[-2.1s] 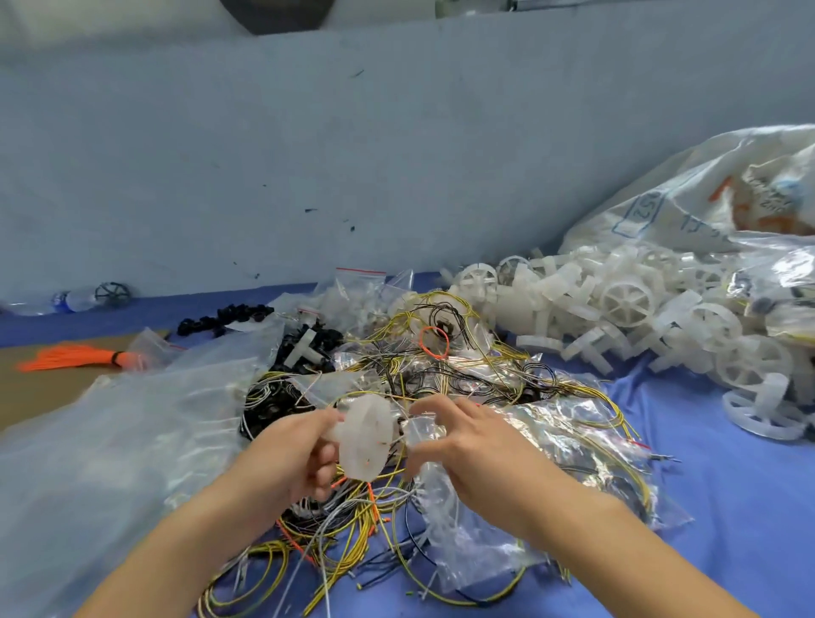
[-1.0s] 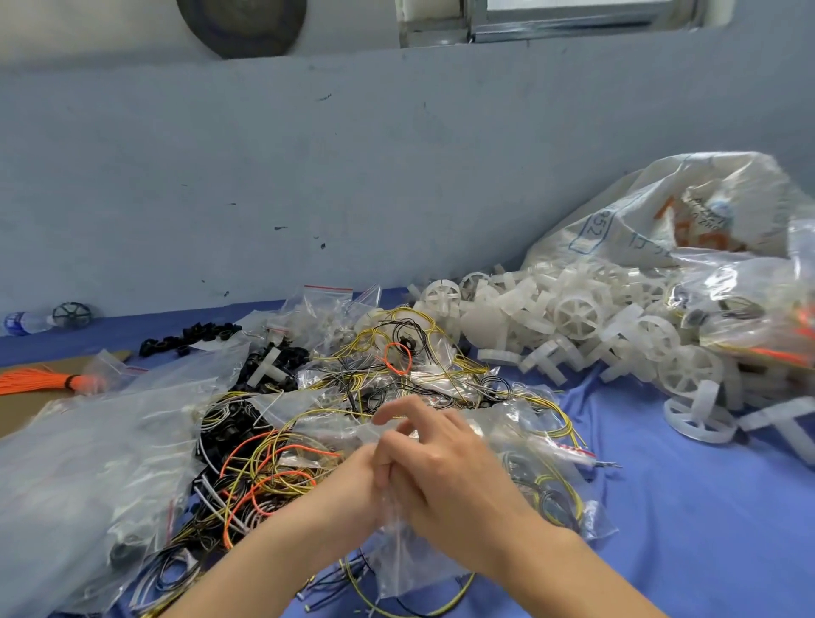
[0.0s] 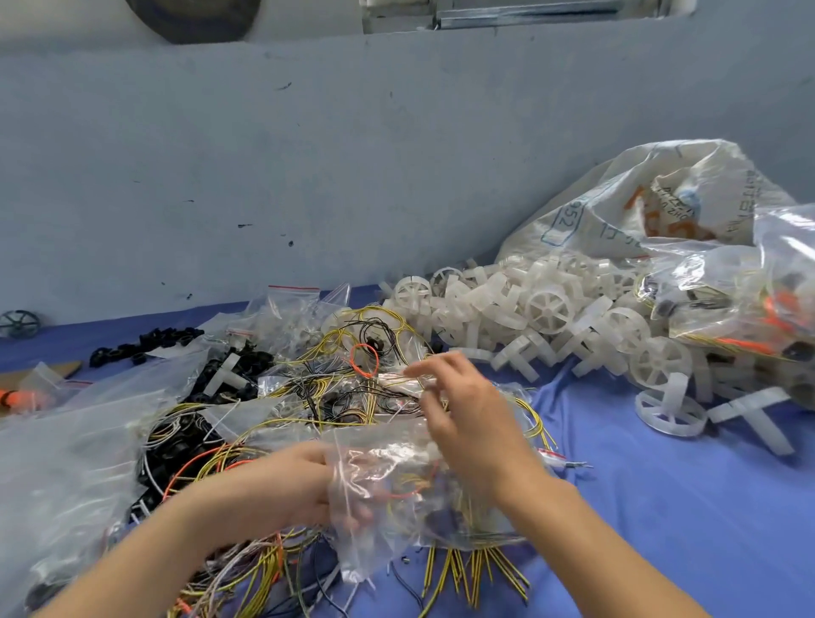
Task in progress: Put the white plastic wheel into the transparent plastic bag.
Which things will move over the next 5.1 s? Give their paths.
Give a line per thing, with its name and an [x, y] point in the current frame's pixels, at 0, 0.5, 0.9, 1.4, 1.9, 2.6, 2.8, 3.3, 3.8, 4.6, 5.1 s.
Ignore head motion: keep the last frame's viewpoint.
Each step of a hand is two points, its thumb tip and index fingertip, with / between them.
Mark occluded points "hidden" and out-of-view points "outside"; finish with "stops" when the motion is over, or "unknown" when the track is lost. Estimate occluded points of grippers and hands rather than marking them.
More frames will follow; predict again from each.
large transparent zip bag: [439, 497] [443, 475] [443, 475] [443, 475] [443, 475] [463, 467] [465, 467] [470, 475] [478, 480] [470, 489] [465, 489]
white plastic wheel: [516, 356] [516, 356] [502, 358] [420, 296] [251, 382] [315, 467] [340, 485] [408, 465] [467, 449] hidden hidden
left hand: [366, 488]/[382, 480] [315, 374]/[333, 369] [348, 369]/[368, 364] [297, 396]/[318, 391] [237, 427]/[288, 416] [288, 485]/[302, 497] [305, 483]/[316, 476] [344, 475]/[365, 481] [362, 469]/[382, 439] [273, 423]/[288, 422] [181, 457]/[196, 426]
right hand: [422, 388]/[398, 378] [526, 364]/[540, 348] [516, 372]/[529, 380] [412, 307]/[410, 327] [239, 423]/[234, 423] [368, 450]/[342, 471] [378, 450]/[347, 471] [342, 459]/[339, 483] [362, 456]/[346, 478] [334, 446]/[305, 466] [334, 425]/[302, 438]

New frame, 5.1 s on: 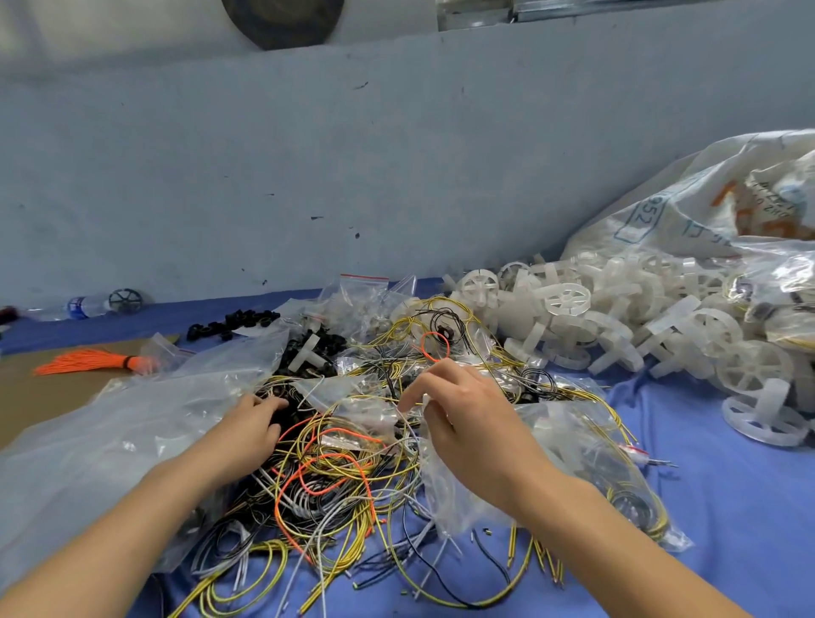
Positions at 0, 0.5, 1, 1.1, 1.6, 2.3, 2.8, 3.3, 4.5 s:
large transparent zip bag: [554, 469] [541, 471] [557, 475] [566, 477] [560, 462] [512, 470] [545, 469] stops
small black plastic part: hidden hidden [262, 395] [265, 372] hidden hidden hidden hidden hidden
coiled black cable: hidden hidden hidden hidden hidden hidden hidden [538, 382] [566, 368]
left hand: [278, 421]/[287, 395] [272, 423]/[287, 406] [273, 390]/[268, 381] [278, 364]/[271, 359] [472, 458]/[469, 479] [410, 375]/[430, 378] [502, 344]/[507, 343] [510, 352]/[511, 350] [575, 332]/[588, 335]
right hand: [429, 399]/[400, 408] [397, 499]/[368, 511] [408, 460]/[396, 466] [425, 441]/[405, 444] [464, 438]/[460, 454] [490, 397]/[462, 393] [553, 360]/[524, 360] [570, 379]/[554, 366] [567, 341]/[553, 341]

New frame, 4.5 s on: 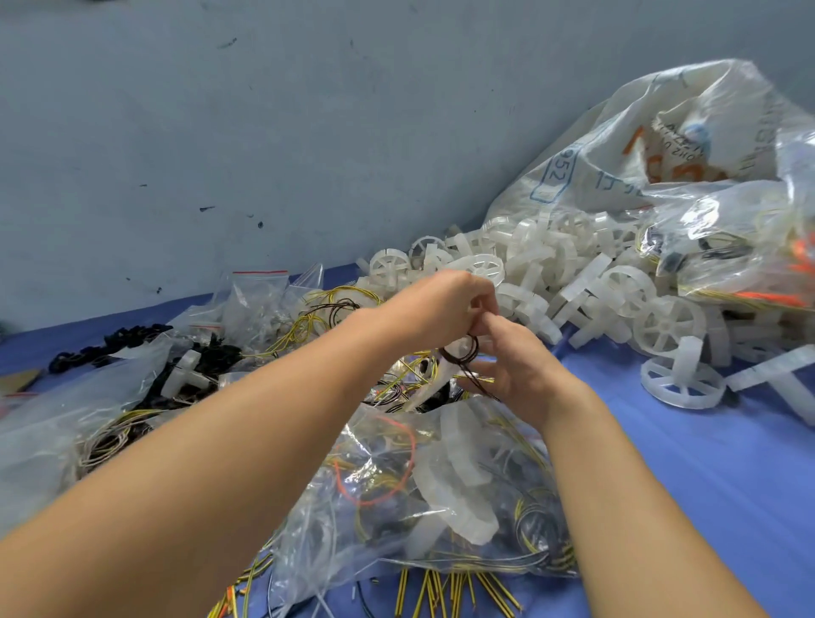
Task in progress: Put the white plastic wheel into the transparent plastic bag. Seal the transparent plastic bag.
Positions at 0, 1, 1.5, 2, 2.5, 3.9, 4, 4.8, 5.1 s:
small zip bag of metal parts: [439, 380] [493, 318] [287, 367] [229, 402] [155, 384] [155, 381] [162, 383] [168, 503] [171, 464]
coiled black cable: [463, 358] [429, 390] hidden hidden hidden hidden hidden hidden hidden
left hand: [476, 312]/[492, 314] [469, 298]/[470, 314] [216, 323]/[249, 347] [231, 428]/[257, 414] [111, 382]/[158, 390] [162, 459]/[195, 441] [153, 460]/[186, 440] [141, 458]/[151, 441] [158, 442]/[160, 371]
right hand: [466, 324]/[452, 326] [513, 299]/[495, 266] [293, 376]/[308, 334] [210, 422]/[288, 336] [220, 371]/[241, 351] [196, 430]/[188, 433] [201, 431]/[183, 434] [167, 471]/[135, 443] [187, 437]/[163, 404]

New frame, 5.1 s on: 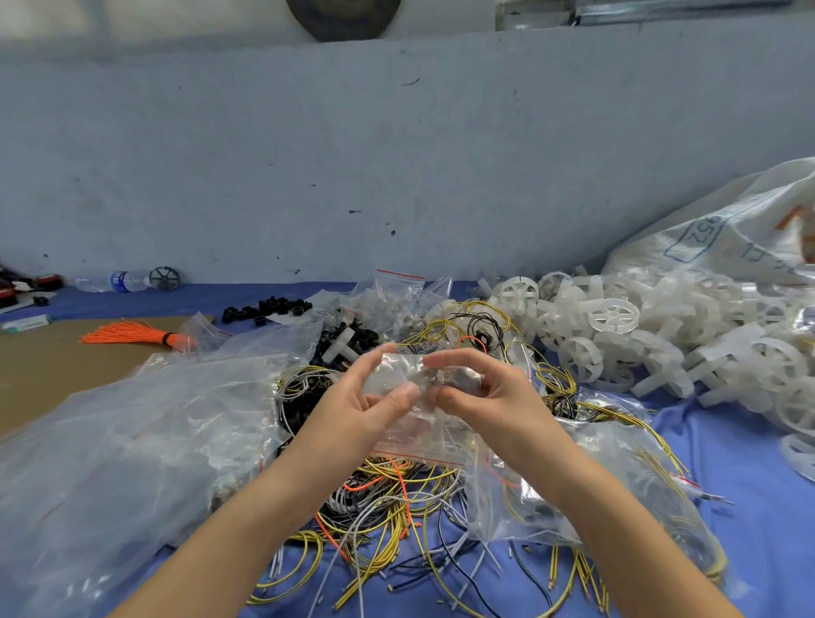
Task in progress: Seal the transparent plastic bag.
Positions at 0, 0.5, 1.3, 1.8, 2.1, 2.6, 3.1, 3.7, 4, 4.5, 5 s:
large transparent zip bag: [596, 499] [596, 499] [596, 499] [596, 499] [596, 489] [583, 480] [583, 482] [600, 494] [585, 495] [555, 493] [537, 401]
small zip bag of metal parts: [418, 408] [415, 385] [403, 376] [383, 378] [415, 435] [437, 417] [493, 455] hidden hidden hidden hidden
left hand: [421, 389]/[407, 340] [410, 374]/[417, 358] [387, 353]/[417, 372] [386, 359]/[405, 364] [427, 428]/[433, 437] [449, 406]/[461, 425] [505, 442]/[516, 463] unknown
right hand: [428, 392]/[421, 364] [430, 368]/[407, 355] [410, 368]/[380, 390] [439, 381]/[427, 413] [476, 440]/[445, 448] [492, 433]/[479, 439] [518, 400]/[509, 413] [513, 414]/[486, 424] [601, 345]/[567, 328] [465, 412]/[500, 447] [566, 289]/[552, 299]

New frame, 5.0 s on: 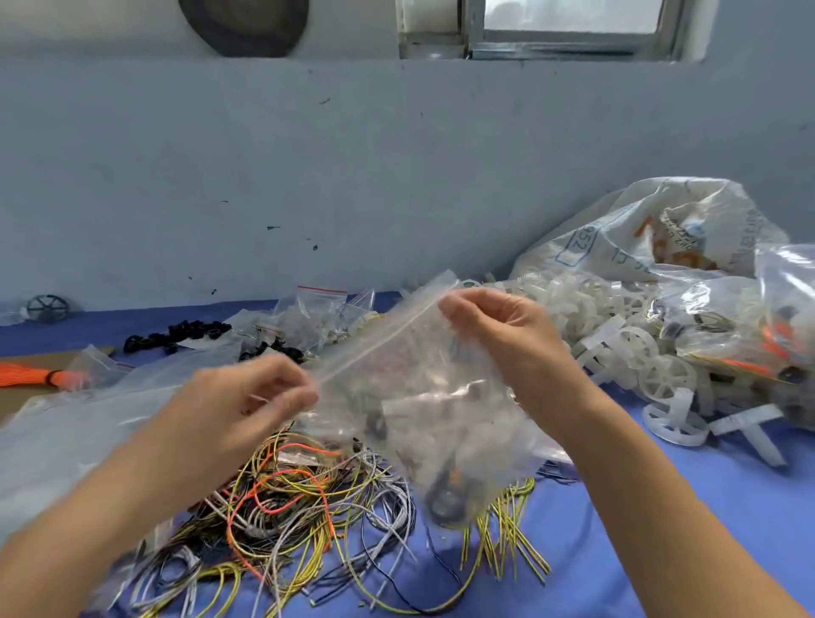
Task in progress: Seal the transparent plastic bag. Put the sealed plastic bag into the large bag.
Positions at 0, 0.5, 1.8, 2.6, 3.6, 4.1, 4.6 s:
large transparent zip bag: [427, 401] [369, 440] [368, 458] [356, 469] [340, 465] [336, 472] [340, 472]
small black plastic part: [376, 422] [321, 464] [339, 458] [323, 475] [307, 486] stops
left hand: [313, 402]/[319, 399] [288, 350]/[286, 344] [329, 372]/[333, 367] [336, 372]/[338, 372] [331, 368]/[339, 373] [357, 372]/[357, 377] [347, 372]/[352, 371]
right hand: [446, 301]/[436, 310] [464, 309]/[453, 321] [355, 370]/[350, 361] [369, 360]/[361, 361] [381, 350]/[376, 355] [351, 367]/[342, 359] [349, 362]/[343, 356]

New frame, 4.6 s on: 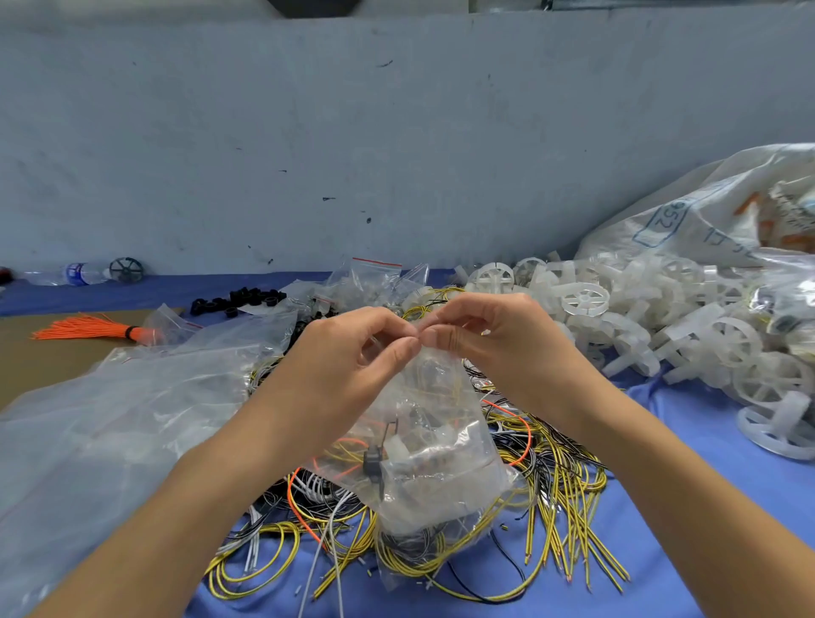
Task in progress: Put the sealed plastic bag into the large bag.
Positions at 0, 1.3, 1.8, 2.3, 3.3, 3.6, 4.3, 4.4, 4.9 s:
large transparent zip bag: [423, 449] [433, 445] [444, 435] [458, 437] outside outside outside outside outside
small black plastic part: [373, 461] [386, 456] [403, 442] [416, 447] outside hidden hidden hidden hidden
left hand: [419, 342]/[423, 342] [399, 343]/[398, 353] [368, 340]/[373, 355] [380, 332]/[381, 342] outside outside outside outside outside
right hand: [420, 333]/[413, 326] [463, 312]/[459, 325] [498, 308]/[490, 319] [507, 321]/[502, 317] outside outside outside outside outside

